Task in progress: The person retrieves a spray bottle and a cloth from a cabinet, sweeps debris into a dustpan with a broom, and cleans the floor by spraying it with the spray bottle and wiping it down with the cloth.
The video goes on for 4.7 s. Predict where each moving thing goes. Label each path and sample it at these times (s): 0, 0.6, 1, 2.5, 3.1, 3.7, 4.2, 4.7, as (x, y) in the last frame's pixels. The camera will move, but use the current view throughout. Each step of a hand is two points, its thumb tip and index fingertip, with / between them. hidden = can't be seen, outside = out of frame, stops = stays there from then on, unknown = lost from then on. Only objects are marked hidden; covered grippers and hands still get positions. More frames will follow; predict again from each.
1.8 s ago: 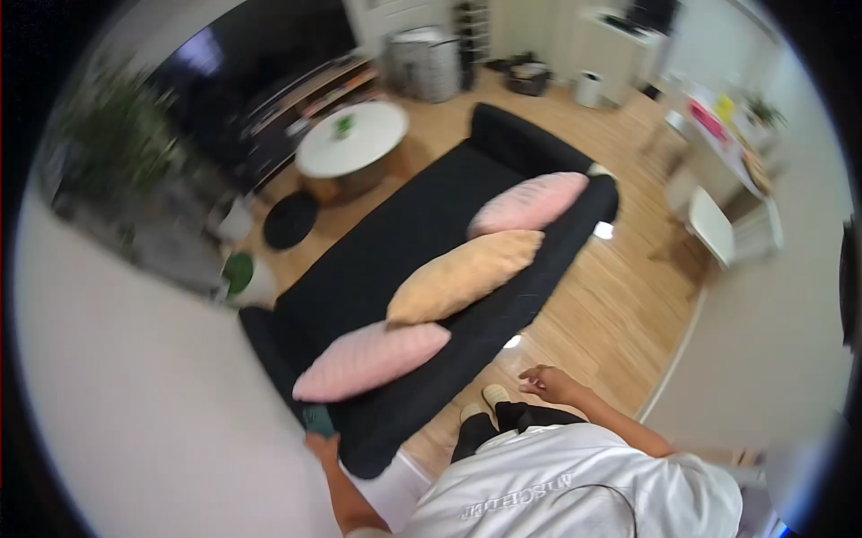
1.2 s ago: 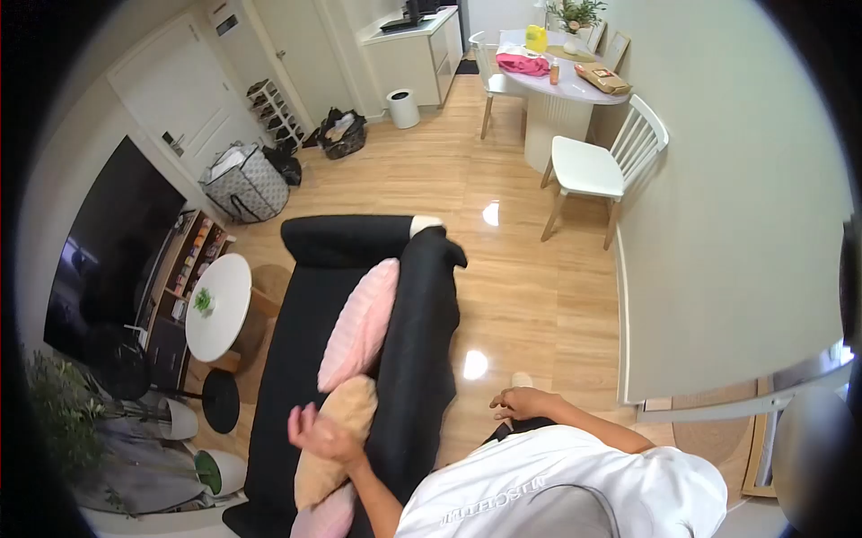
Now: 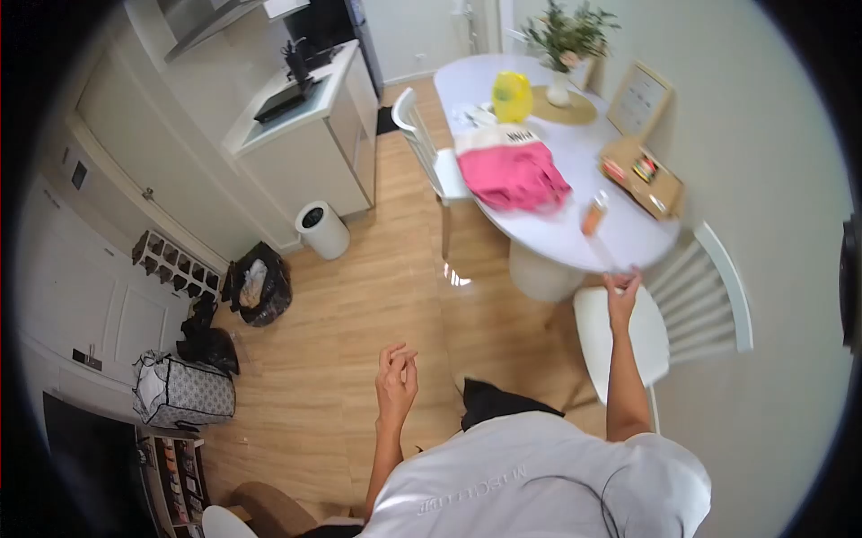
orange spray bottle: (593, 217) (554, 158) (422, 92) (411, 45) (398, 41) (394, 40) (375, 56) (378, 40)
gray cloth: hidden hidden hidden hidden (361, 52) (357, 89) (372, 75) (389, 59)
white cabinet door: hidden (353, 86) (353, 86) (363, 68) (380, 57) (382, 63) (368, 75) (365, 60)
left hand: (410, 361)/(413, 353) (304, 189)/(306, 185) (336, 107)/(337, 104) (363, 61)/(354, 59) (372, 54)/(371, 54) (352, 89)/(354, 91) (369, 79)/(368, 80) (385, 59)/(384, 60)
right hand: (606, 275)/(632, 265) (549, 143)/(574, 146) (425, 76)/(433, 77) (406, 43)/(408, 43) (392, 39)/(392, 41) (390, 38)/(392, 40) (380, 52)/(377, 53) (379, 37)/(376, 36)

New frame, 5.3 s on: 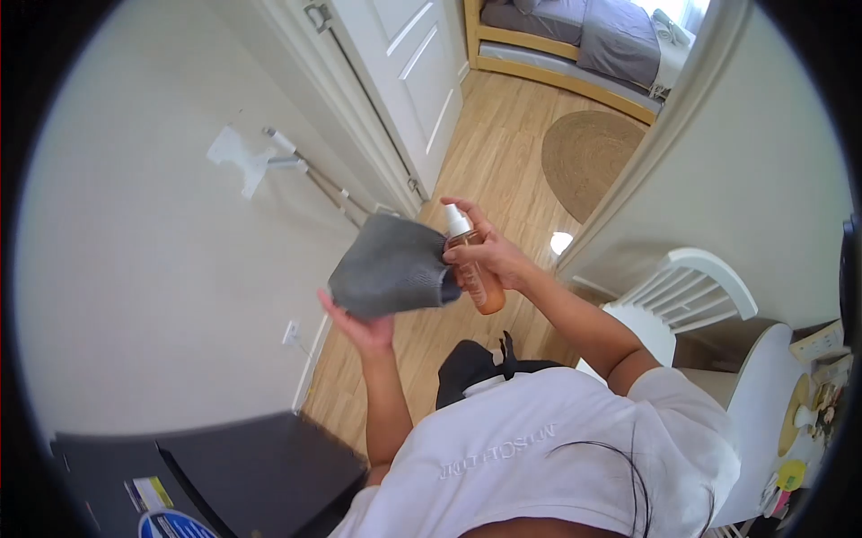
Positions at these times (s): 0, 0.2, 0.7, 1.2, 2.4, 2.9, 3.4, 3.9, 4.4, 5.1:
orange spray bottle: (474, 265) (499, 160) (512, 45) (539, 32) (540, 95) (526, 143) (511, 163) (518, 163) (506, 151) (501, 114)
gray cloth: (391, 268) (441, 144) (492, 34) (528, 25) (546, 75) (521, 134) (541, 98) (446, 170) (469, 119) (471, 70)
left hand: (325, 292)/(349, 266) (409, 139)/(431, 137) (477, 26)/(498, 38) (515, 18)/(526, 29) (545, 94)/(537, 90) (529, 139)/(521, 141) (509, 159)/(503, 162) (513, 161)/(507, 165) (505, 148)/(500, 150) (502, 113)/(495, 112)
right hand: (451, 261)/(445, 202) (483, 149)/(478, 115) (505, 49)/(508, 35) (535, 34)/(535, 25) (546, 78)/(546, 80) (525, 146)/(517, 141) (534, 100)/(538, 97) (453, 177)/(444, 174) (476, 127)/(470, 127) (464, 77)/(463, 73)

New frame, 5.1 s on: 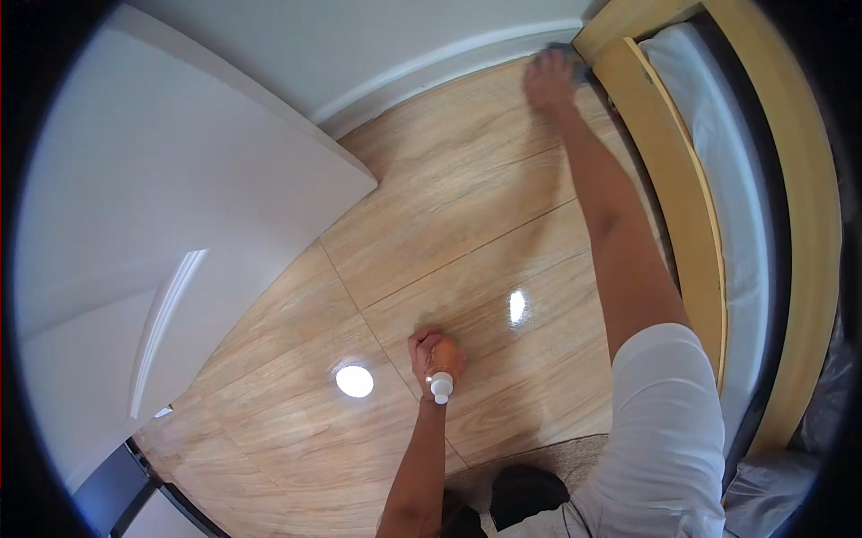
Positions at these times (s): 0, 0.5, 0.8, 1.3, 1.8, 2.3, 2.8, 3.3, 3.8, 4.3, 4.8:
orange spray bottle: (443, 366) (443, 362) (419, 415) (383, 533) outside outside (376, 534) (378, 530) outside outside outside
gray cloth: (566, 62) (639, 193) (378, 294) (577, 390) (301, 498) (303, 460) (251, 495) (234, 473) (326, 537) outside outside
left hand: (465, 346)/(439, 333) (466, 347)/(439, 334) (439, 394)/(412, 387) (385, 520)/(374, 523) outside (370, 531)/(359, 536) (373, 526)/(363, 530) (376, 526)/(366, 528) (370, 536)/outside outside outside
right hand: (527, 63)/(541, 46) (619, 182)/(636, 174) (370, 342)/(352, 320) (552, 401)/(559, 379) (318, 515)/(304, 508) (315, 465)/(299, 459) (267, 504)/(259, 499) (245, 478)/(231, 477) (343, 537)/outside outside outside

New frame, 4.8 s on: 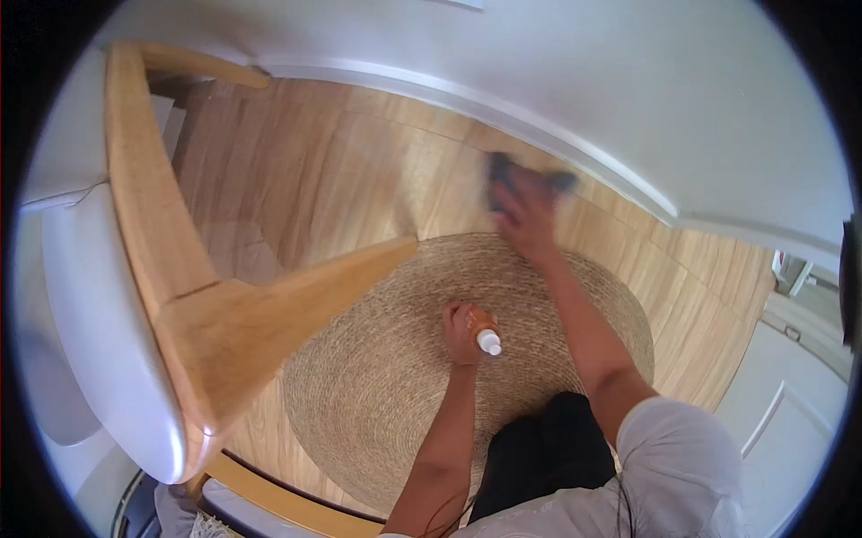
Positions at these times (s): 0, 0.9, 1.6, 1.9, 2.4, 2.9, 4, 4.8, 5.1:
orange spray bottle: (482, 330) (491, 330) (466, 346) outside outside outside (254, 462) (256, 442) (258, 440)
gray cloth: (523, 182) (343, 203) (580, 324) (412, 520) outside outside (196, 349) (194, 395) (184, 251)
left hand: (495, 318)/(470, 305) (494, 318)/(470, 304) (485, 356)/(457, 342) outside outside outside (253, 451)/(244, 460) (255, 429)/(246, 436) (258, 427)/(247, 434)
right hand: (495, 217)/(494, 186) (365, 238)/(347, 237) (597, 320)/(593, 291) (434, 530)/(399, 509) outside outside (207, 358)/(196, 352) (203, 401)/(198, 402) (182, 262)/(180, 245)

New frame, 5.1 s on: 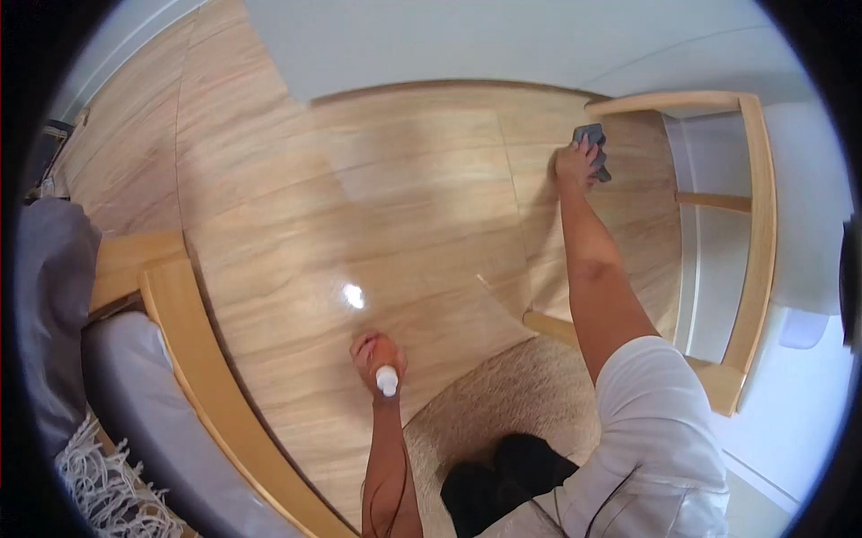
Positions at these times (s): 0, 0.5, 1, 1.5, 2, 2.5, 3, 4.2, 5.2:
orange spray bottle: (384, 363) (378, 429) (524, 413) (567, 364) (573, 368) (569, 376) (530, 398) (551, 455) (570, 487)
gray cloth: (590, 151) (261, 356) (585, 347) (474, 243) (673, 229) (588, 270) (613, 297) (603, 359) (525, 377)
round woven rug: (512, 424) (512, 424) (512, 424) (512, 424) (512, 424) (512, 424) (512, 424) (497, 434) (501, 416)
left hand: (401, 347)/(372, 341) (396, 409)/(365, 410) (535, 415)/(521, 400) (576, 370)/(565, 350) (574, 373)/(568, 349) (573, 379)/(568, 359) (541, 397)/(532, 386) (537, 463)/(545, 442) (558, 494)/(567, 478)
right hand: (569, 140)/(580, 133) (289, 376)/(270, 384) (589, 364)/(592, 350) (497, 259)/(476, 245) (660, 219)/(667, 210) (606, 295)/(601, 281) (612, 315)/(612, 304) (617, 366)/(608, 361) (530, 390)/(528, 388)

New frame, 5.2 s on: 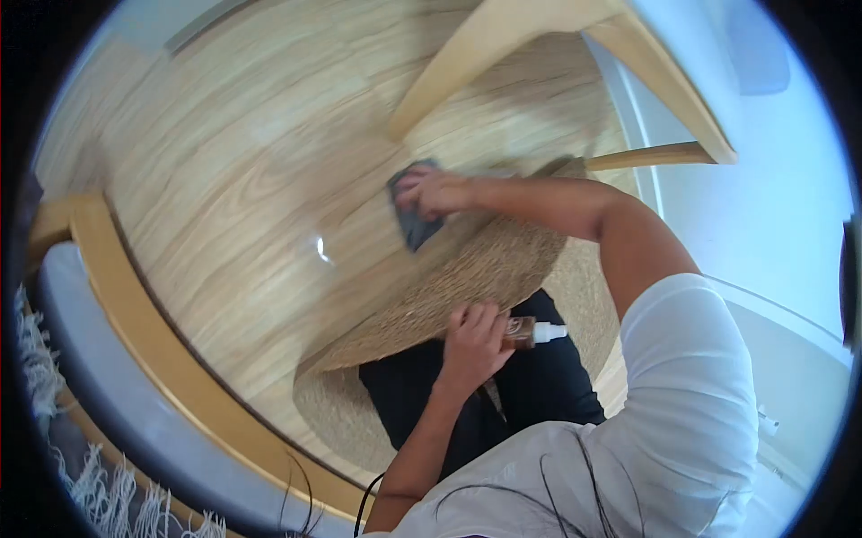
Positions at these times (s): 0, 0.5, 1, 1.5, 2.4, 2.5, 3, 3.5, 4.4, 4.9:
orange spray bottle: (523, 332) (494, 307) (448, 257) (458, 318) (710, 416) (704, 446) (797, 451) (801, 395) (803, 319) (773, 280)
gray cloth: (416, 203) (567, 134) (552, 136) (581, 315) (579, 361) (614, 382) (716, 471) (766, 419) (788, 337) (741, 315)
round woven rug: (465, 303) (465, 285) (449, 288) stops
left hand: (510, 348)/(509, 316) (493, 319)/(487, 288) (457, 268)/(443, 244) (474, 331)/(454, 297) (705, 420)/(715, 399) (698, 453)/(706, 435) (788, 461)/(798, 443) (796, 407)/(799, 392) (801, 326)/(801, 319) (772, 283)/(772, 283)
right hand: (430, 218)/(426, 216) (566, 134)/(562, 127) (549, 140)/(547, 132) (579, 313)/(589, 298) (574, 360)/(582, 335) (615, 381)/(619, 356) (725, 463)/(721, 458) (769, 418)/(769, 409) (786, 346)/(788, 336) (743, 318)/(738, 322)

